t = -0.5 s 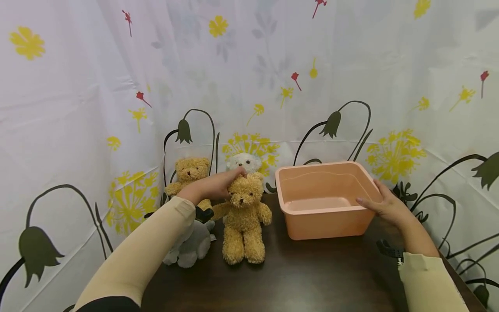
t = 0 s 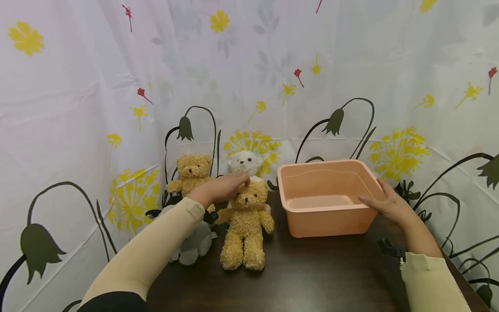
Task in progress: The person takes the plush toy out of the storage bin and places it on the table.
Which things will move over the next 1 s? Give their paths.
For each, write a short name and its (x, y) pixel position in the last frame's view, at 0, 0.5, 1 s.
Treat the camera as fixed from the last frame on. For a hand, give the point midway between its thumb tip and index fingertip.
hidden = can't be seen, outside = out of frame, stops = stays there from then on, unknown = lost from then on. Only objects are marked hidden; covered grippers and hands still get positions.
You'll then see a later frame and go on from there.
golden brown teddy bear: (246, 223) (246, 225) (245, 235)

